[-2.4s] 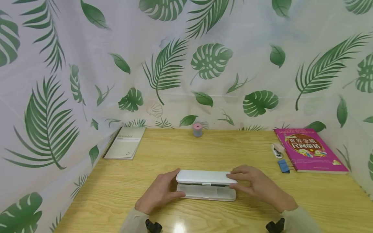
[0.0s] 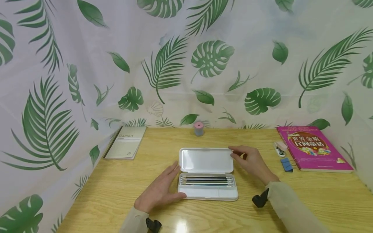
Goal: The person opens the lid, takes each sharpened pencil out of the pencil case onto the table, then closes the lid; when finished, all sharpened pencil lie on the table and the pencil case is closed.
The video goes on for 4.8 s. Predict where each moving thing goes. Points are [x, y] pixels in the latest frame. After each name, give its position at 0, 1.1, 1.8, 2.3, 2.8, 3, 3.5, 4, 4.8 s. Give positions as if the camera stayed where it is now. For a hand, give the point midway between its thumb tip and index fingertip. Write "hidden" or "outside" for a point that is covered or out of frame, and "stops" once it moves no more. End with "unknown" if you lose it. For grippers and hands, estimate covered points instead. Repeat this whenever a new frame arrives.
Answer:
right hand: [232, 148] [229, 149] [229, 149] [232, 150] [233, 171] [229, 176] stops

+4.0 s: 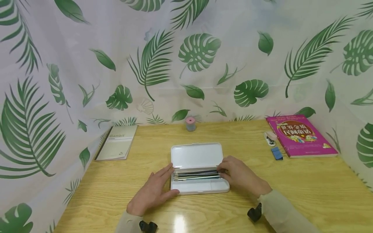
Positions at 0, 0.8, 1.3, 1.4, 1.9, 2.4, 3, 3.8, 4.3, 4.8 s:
black pencil: [199, 173] [200, 174] [203, 174] [208, 171] [253, 153] [260, 156] stops
right hand: [221, 168] [223, 169] [226, 166] [229, 165] [271, 156] [276, 160] [275, 163] [269, 157] [229, 166] [220, 168]

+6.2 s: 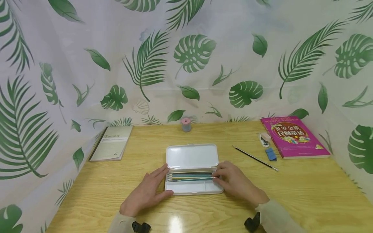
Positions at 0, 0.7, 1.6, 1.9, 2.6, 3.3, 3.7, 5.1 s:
teal pencil: [196, 179] [217, 171] [258, 164] stops
right hand: [216, 174] [235, 169] [272, 168] [271, 169] [270, 169] [247, 165] [235, 162] [213, 173]

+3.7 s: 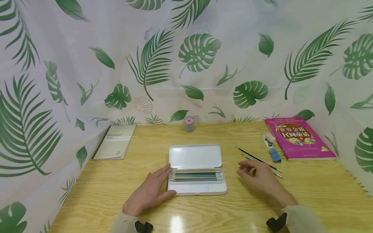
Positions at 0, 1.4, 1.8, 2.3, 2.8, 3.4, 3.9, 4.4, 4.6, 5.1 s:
blue-green pencil: [196, 177] [197, 177] [198, 178] [198, 180] [199, 178] [217, 174] [238, 170] [257, 168] stops
right hand: [239, 163] [216, 174] [217, 175] [219, 175] [222, 173] [239, 173] [258, 173] [272, 173] stops

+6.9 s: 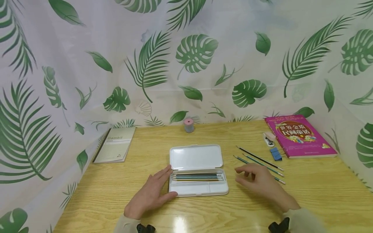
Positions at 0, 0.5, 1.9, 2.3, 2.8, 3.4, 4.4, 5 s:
yellow pencil: [198, 181] [198, 181] [198, 181] [197, 181] [197, 181] [198, 181] [216, 172] [240, 168]
right hand: [237, 170] [223, 172] [218, 175] [219, 176] [220, 176] [220, 176] [237, 171] [261, 172]

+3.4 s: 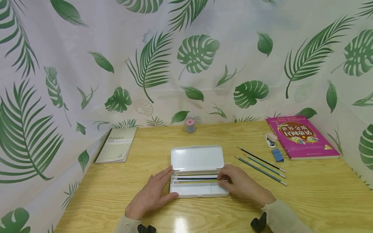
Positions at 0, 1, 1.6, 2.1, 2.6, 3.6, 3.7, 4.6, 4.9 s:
yellow pencil: [199, 182] [217, 173] [242, 169] [255, 171] [257, 173] stops
right hand: [222, 177] [239, 172] [263, 173] [274, 175] [273, 179] [268, 176] [263, 175] [227, 172] [221, 175]

